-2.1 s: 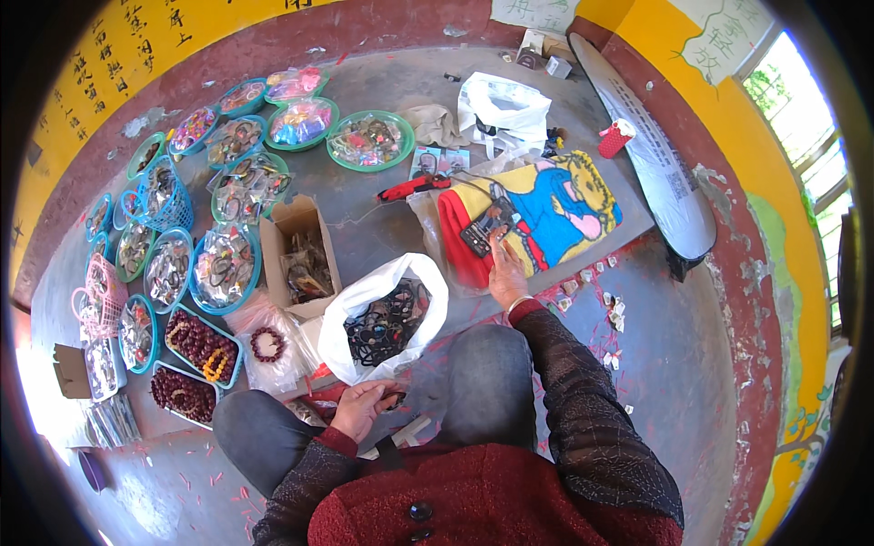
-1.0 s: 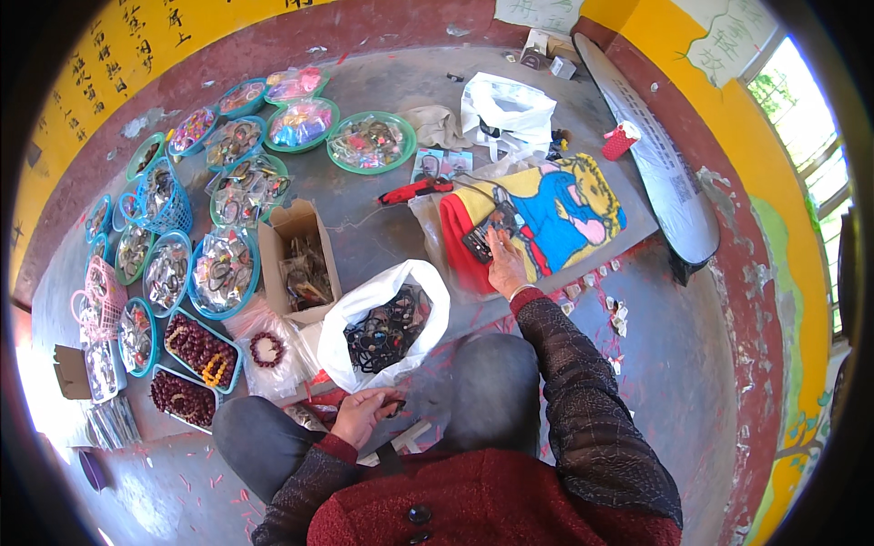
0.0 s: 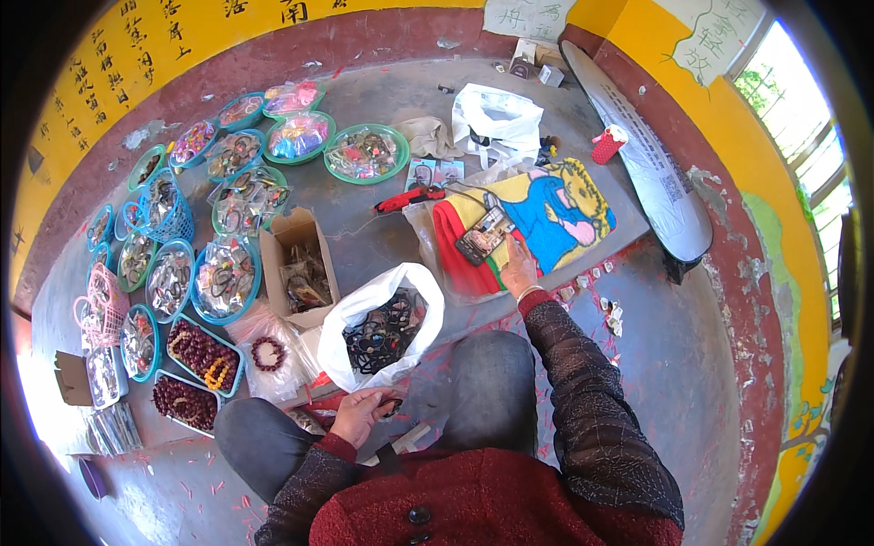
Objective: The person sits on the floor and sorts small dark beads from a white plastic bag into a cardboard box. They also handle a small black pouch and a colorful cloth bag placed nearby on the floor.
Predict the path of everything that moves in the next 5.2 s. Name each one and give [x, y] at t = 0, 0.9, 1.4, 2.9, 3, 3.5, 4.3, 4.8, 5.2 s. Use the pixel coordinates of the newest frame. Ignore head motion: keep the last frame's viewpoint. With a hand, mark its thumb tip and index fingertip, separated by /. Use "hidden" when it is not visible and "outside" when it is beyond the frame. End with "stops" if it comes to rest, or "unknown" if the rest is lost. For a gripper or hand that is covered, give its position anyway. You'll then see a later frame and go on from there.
right hand: [509, 264]/[509, 234] [515, 248]/[527, 229] [510, 262]/[522, 243] [479, 269]/[487, 238] [471, 273]/[476, 241] [511, 252]/[526, 230] [505, 250]/[520, 228] [498, 264]/[510, 239] [500, 250]/[516, 227]

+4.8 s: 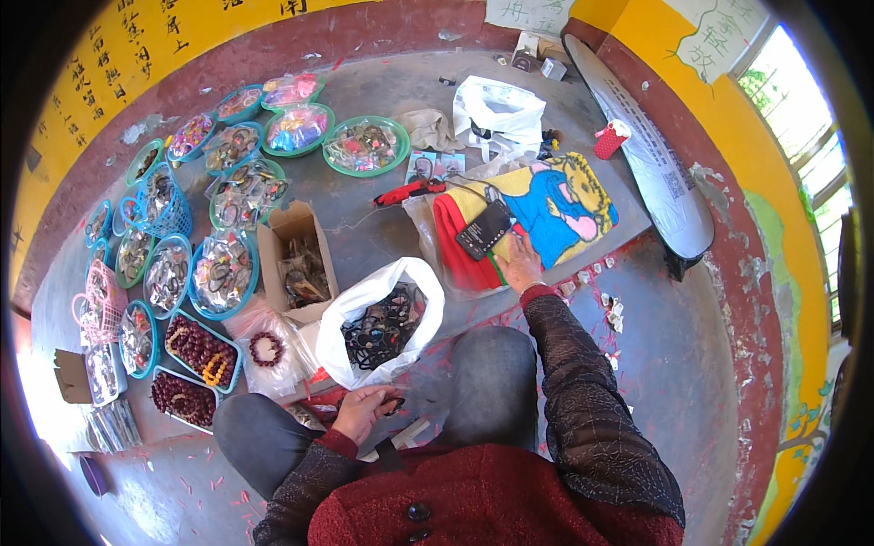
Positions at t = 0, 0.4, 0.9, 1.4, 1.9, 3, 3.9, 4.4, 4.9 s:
small clear pouch with dark bands: [392, 404] [393, 404] [392, 405] [392, 405] hidden [394, 406] [393, 406] [388, 398] [358, 389]
right hand: [498, 258]/[511, 233] [501, 244]/[517, 221] [503, 255]/[518, 233] [476, 258]/[487, 230] [505, 259]/[519, 239] [480, 258]/[490, 234] [507, 255]/[521, 234] [432, 258]/[431, 238] [382, 341]/[380, 328]

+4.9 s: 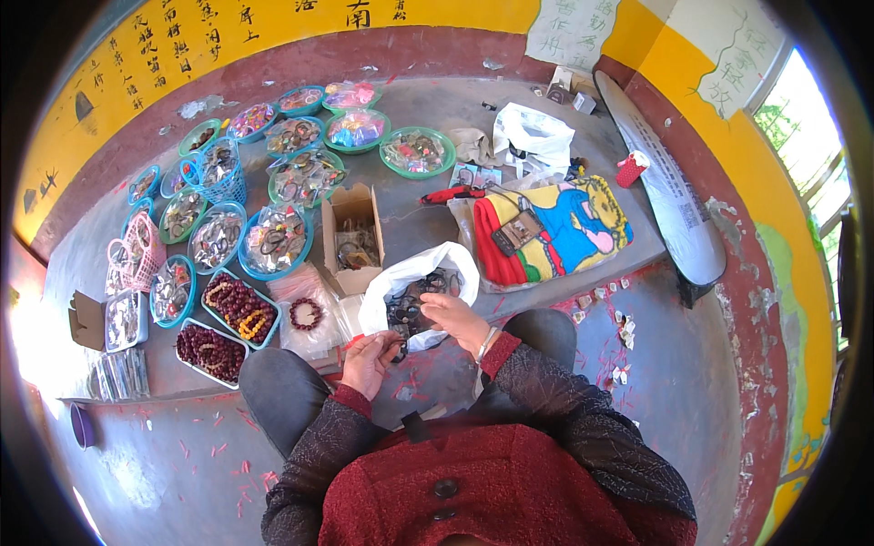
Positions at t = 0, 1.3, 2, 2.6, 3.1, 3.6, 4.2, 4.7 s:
small clear pouch with dark bands: [395, 349] [317, 264] [327, 263] [344, 262] [404, 320] [407, 351] [403, 361] [405, 365]
left hand: [378, 339]/[390, 334] [296, 255]/[305, 249] [309, 252]/[317, 248] [321, 255]/[330, 249] [380, 308]/[389, 303] [380, 337]/[390, 332] [388, 345]/[395, 339] [389, 350]/[397, 345]
right hand: [423, 307]/[420, 300] [522, 267]/[533, 233] [530, 249]/[542, 230] [508, 231]/[517, 215] [412, 310]/[410, 303] [409, 333]/[406, 334] [407, 339]/[402, 337] [409, 341]/[404, 340]

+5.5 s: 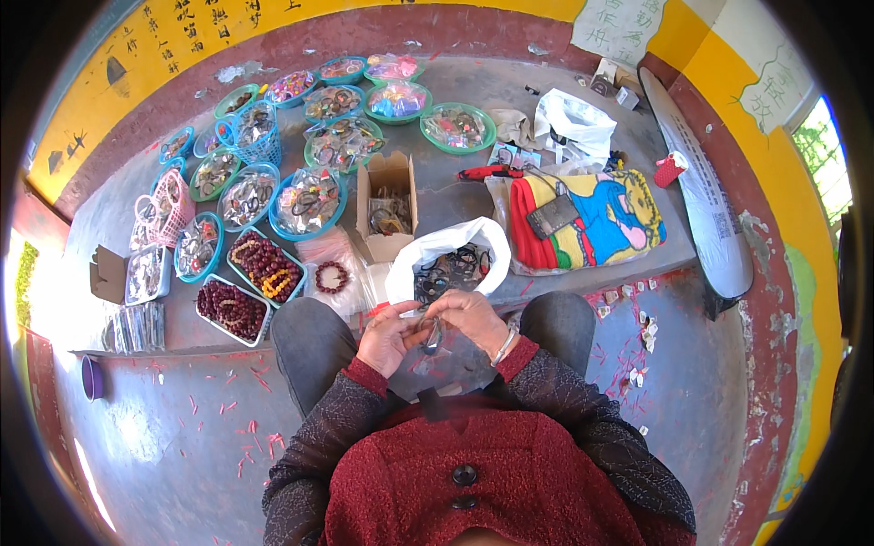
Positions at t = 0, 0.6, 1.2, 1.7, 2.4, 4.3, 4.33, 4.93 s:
small clear pouch with dark bands: [427, 333] [421, 329] [424, 330] [423, 325] [432, 327] [430, 256] [423, 243] hidden
right hand: [442, 315]/[430, 315] [439, 303]/[430, 296] [433, 311]/[429, 313] [436, 306]/[432, 308] [433, 315]/[430, 313] [444, 252]/[445, 257] [439, 240]/[440, 246] [416, 271]/[416, 282]

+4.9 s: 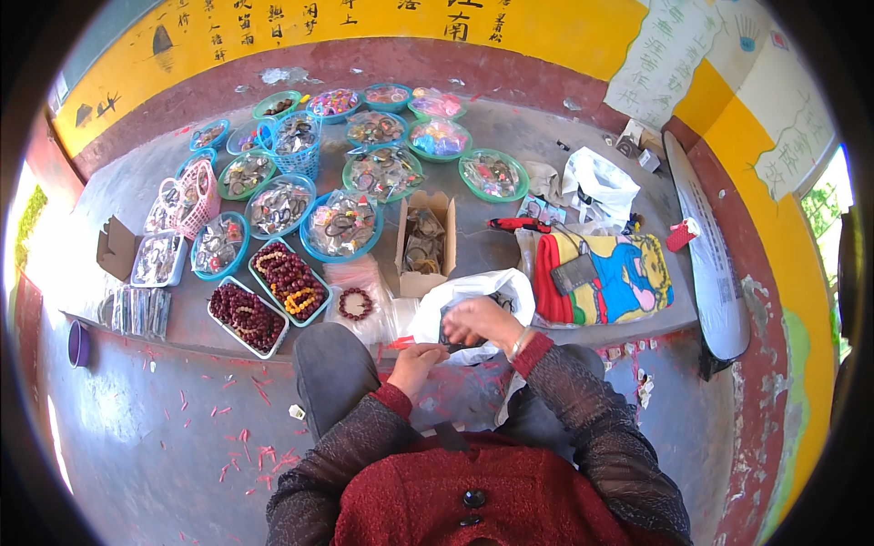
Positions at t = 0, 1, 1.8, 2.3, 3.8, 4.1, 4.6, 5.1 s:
left hand: [436, 351]/[445, 350] [402, 257]/[394, 263] [401, 246]/[396, 251] [401, 251]/[392, 256] [409, 261]/[404, 264] [406, 257]/[401, 263] [358, 295]/[353, 297] [400, 318]/[407, 319]
right hand: [452, 313]/[448, 323] [458, 263]/[470, 260] [466, 247]/[474, 262] [464, 249]/[472, 260] [475, 258]/[477, 266] [485, 268]/[480, 264] [447, 411]/[442, 408] [456, 408]/[455, 406]

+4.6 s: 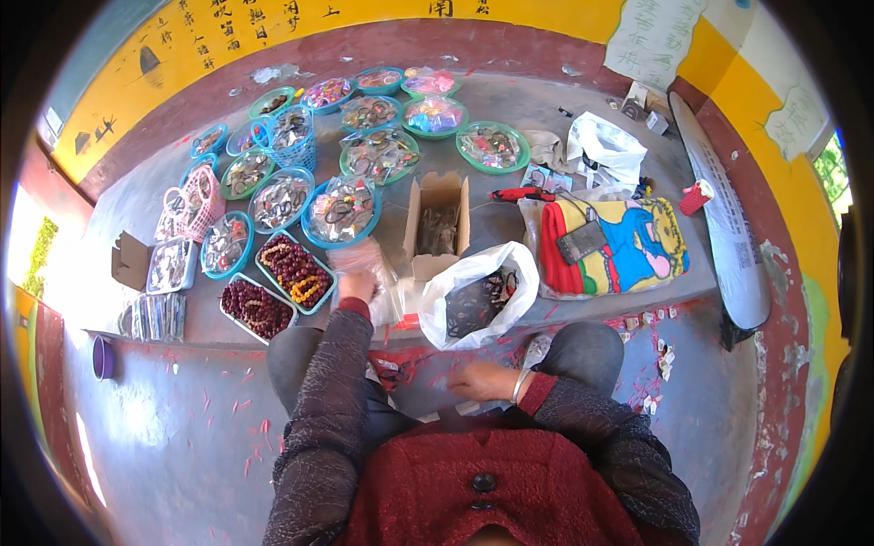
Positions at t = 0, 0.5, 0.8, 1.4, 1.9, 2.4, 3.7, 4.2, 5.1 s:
left hand: [373, 277]/[368, 279] [415, 298]/[423, 298] [425, 277]/[432, 273] [417, 309]/[407, 311] [419, 313]/[409, 316] [404, 303]/[402, 309] [460, 326]/[457, 315] [448, 312]/[449, 316] [454, 315]/[457, 308]
right hand: [458, 389]/[454, 386] [468, 385]/[468, 383] [469, 387]/[470, 385] [471, 379]/[472, 378] [468, 380]/[471, 378] [470, 377]/[473, 376] [472, 326]/[471, 324] [477, 319]/[473, 314] [476, 325]/[478, 326]

